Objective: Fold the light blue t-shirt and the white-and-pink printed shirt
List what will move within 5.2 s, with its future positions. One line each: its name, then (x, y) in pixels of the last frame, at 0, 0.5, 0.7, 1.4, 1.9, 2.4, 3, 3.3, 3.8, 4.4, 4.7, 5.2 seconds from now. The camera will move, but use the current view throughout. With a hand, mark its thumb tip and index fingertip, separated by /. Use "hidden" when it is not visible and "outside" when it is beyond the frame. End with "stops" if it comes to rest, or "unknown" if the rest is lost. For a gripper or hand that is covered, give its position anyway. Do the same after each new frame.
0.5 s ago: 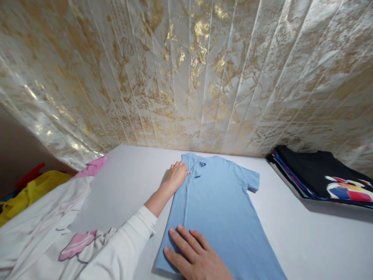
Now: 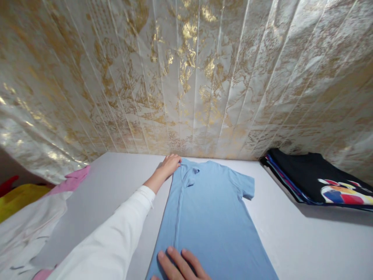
light blue t-shirt: (209, 218) (211, 216) (213, 220) (211, 212) (200, 213) (206, 220) (208, 206) (208, 203) (208, 203) (206, 201) stops
left hand: (183, 163)/(182, 158) (187, 175)/(189, 167) (199, 200)/(196, 184) (202, 201)/(198, 184) (201, 201)/(200, 189) (203, 200)/(201, 187) (191, 189)/(194, 176) (185, 168)/(192, 164) (189, 168)/(192, 167) (189, 189)/(195, 187) (189, 185)/(195, 187) (179, 161)/(184, 162)

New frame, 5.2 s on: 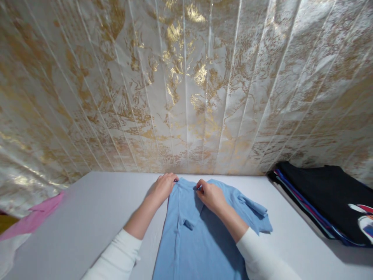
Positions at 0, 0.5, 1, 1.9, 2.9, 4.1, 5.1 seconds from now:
light blue t-shirt: (205, 233) (205, 234) (205, 240) (209, 241) (206, 240) (206, 236) (211, 275)
left hand: (173, 182)/(179, 182) (173, 183)/(180, 182) (178, 226)/(190, 220) (191, 229)/(193, 227) (194, 219)/(193, 220) (177, 193)/(180, 182) (171, 269)/(173, 236)
right hand: (200, 191)/(197, 188) (200, 191)/(197, 188) (199, 191)/(196, 187) (199, 190)/(197, 187) (200, 186)/(197, 181) (180, 219)/(182, 198) (171, 222)/(172, 202)

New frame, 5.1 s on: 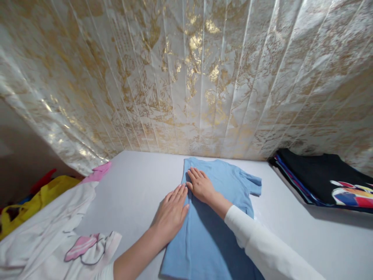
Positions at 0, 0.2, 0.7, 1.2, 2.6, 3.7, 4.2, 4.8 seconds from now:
light blue t-shirt: (213, 213) (214, 215) (215, 216) (217, 218) (205, 207) (202, 217) (205, 223) (205, 217)
left hand: (187, 206)/(188, 191) (178, 225)/(184, 204) (180, 244)/(186, 219) (181, 267)/(190, 233) (202, 179)/(206, 175) (202, 184)/(207, 178) (221, 249)/(227, 231) (201, 216)/(205, 205)
right hand: (186, 183)/(187, 172) (185, 199)/(183, 184) (202, 234)/(196, 209) (282, 267)/(256, 238) (227, 197)/(227, 193) unknown

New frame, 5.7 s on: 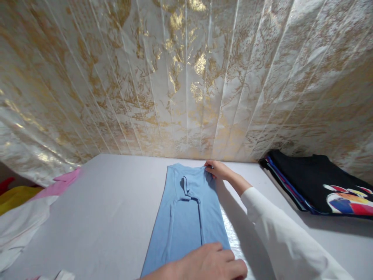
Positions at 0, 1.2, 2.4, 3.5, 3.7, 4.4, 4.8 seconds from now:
light blue t-shirt: (188, 221) (194, 230) (195, 243) (194, 230) (194, 224) (192, 212) (192, 209)
left hand: outside outside outside outside outside (225, 241)/(235, 229) (198, 175)/(197, 175)
right hand: (207, 169)/(204, 170) (211, 181)/(207, 171) outside (208, 198)/(204, 185) (209, 178)/(204, 170) (217, 165)/(210, 161) (219, 170)/(210, 169)

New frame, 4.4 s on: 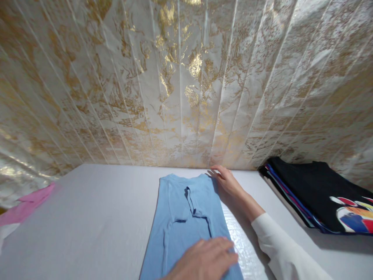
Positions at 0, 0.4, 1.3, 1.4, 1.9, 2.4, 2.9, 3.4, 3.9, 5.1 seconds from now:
left hand: (229, 276)/(240, 259) (195, 189)/(194, 189) (187, 191)/(195, 182) (184, 194)/(192, 187) (177, 190)/(185, 187) (177, 186)/(183, 185) (180, 186)/(190, 185) (201, 210)/(200, 192) (186, 199)/(189, 183) (175, 195)/(170, 180)
right hand: (216, 175)/(208, 170) (218, 181)/(208, 179) (208, 177)/(205, 177) (208, 178)/(205, 178) (197, 217)/(194, 211) (207, 226)/(195, 216) (196, 220)/(189, 219) (202, 193)/(199, 182) (197, 195)/(197, 180) (200, 190)/(204, 177)

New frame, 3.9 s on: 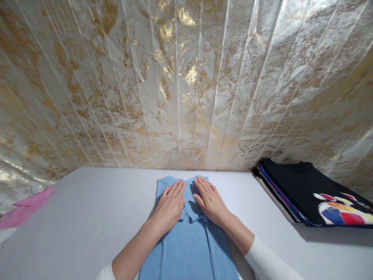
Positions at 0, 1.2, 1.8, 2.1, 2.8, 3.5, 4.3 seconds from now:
light blue t-shirt: (185, 235) (185, 231) (189, 231) (191, 231) (189, 229) (194, 232) (193, 231)
left hand: (182, 199)/(185, 184) (172, 196)/(167, 182) (205, 206)/(204, 192) (203, 208)/(204, 194) (206, 208)/(207, 193) (210, 211)/(208, 195) (180, 186)/(180, 177)
right hand: (194, 196)/(193, 181) (196, 190)/(200, 178) (202, 177)/(202, 178) (205, 178)/(206, 180) (202, 178)/(204, 179) (208, 179)/(211, 182) (212, 181)/(209, 179)

